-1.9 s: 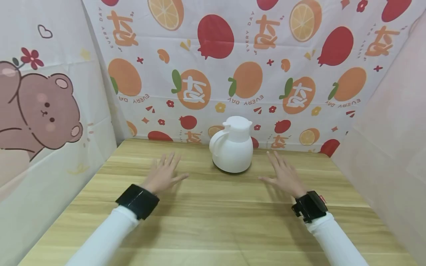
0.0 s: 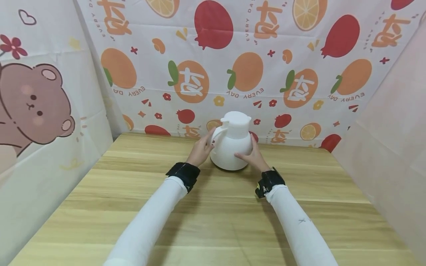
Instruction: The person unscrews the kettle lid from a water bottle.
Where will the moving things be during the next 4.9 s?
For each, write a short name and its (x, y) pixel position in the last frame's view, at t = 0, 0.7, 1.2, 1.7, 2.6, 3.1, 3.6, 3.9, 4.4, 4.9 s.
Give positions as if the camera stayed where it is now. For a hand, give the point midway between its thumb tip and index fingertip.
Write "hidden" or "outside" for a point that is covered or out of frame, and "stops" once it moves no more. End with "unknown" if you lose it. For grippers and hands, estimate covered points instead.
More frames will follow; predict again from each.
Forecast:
white thermos kettle: (232, 147) (231, 150) (231, 153) (231, 157) (232, 167) (231, 172) (231, 176) (231, 179) (231, 183) (231, 186)
white kettle lid: (236, 117) (235, 121) (236, 123) (236, 127) (236, 135) (237, 139) (236, 143) (237, 146) (237, 149) (237, 152)
left hand: (203, 136) (202, 140) (202, 144) (202, 149) (203, 163) (204, 170) (207, 178) (209, 183) (212, 189) (217, 197)
right hand: (233, 143) (233, 146) (233, 149) (233, 153) (235, 162) (235, 165) (236, 169) (237, 171) (238, 173) (239, 175)

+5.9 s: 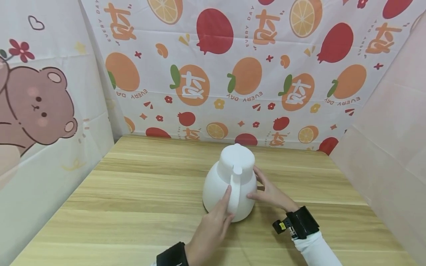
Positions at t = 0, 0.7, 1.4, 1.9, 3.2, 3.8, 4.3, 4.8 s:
left hand: (221, 203) (226, 212) (237, 205) stops
right hand: (237, 179) (240, 185) (223, 170) (223, 170) (236, 171) (217, 162) (215, 163) (218, 168)

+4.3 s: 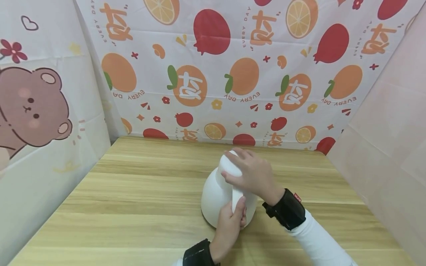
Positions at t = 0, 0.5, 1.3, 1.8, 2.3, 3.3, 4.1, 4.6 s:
right hand: (213, 164) (215, 168) (211, 168) (212, 164) (217, 171) (221, 170) (218, 167) (224, 170)

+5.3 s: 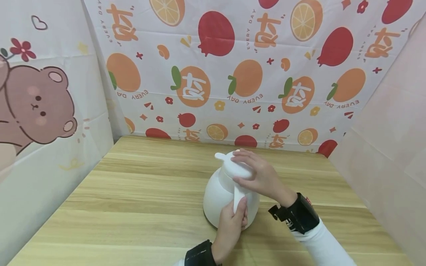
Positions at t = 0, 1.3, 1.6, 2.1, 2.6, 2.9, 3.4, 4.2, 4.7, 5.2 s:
white kettle lid: (240, 164) (240, 163) (241, 163) (241, 164) (241, 164) (240, 165) (240, 165) (240, 165) (244, 158) (258, 153)
right hand: (221, 170) (218, 174) (224, 179) (224, 175) (232, 169) (221, 168) (224, 170) (219, 168) (227, 158) (242, 150)

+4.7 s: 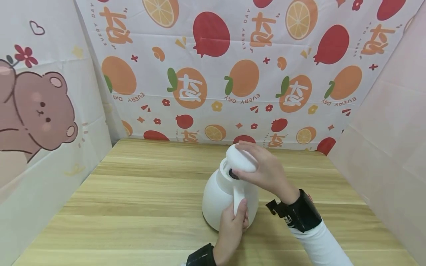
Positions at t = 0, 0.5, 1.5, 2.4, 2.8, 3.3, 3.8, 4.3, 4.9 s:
white kettle lid: (242, 159) (255, 153) (279, 160) (290, 165) (292, 177) (288, 185) (285, 188) (287, 191) (288, 199)
right hand: (224, 159) (240, 151) (270, 156) (282, 162) (285, 172) (280, 177) (278, 180) (281, 182) (285, 187)

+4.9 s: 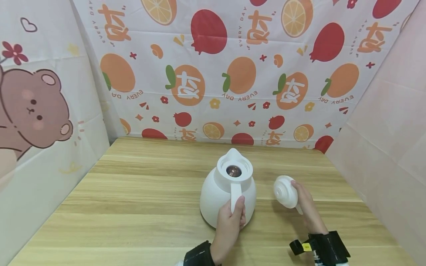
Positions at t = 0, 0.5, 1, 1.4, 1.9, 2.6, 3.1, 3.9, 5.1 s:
white kettle lid: (286, 192) (287, 195) (287, 194) (288, 195) (271, 212) (271, 212) (268, 214) (269, 213) (280, 207)
right hand: (283, 182) (281, 184) (281, 183) (283, 184) (276, 193) (272, 199) (255, 202) (251, 210) (263, 204)

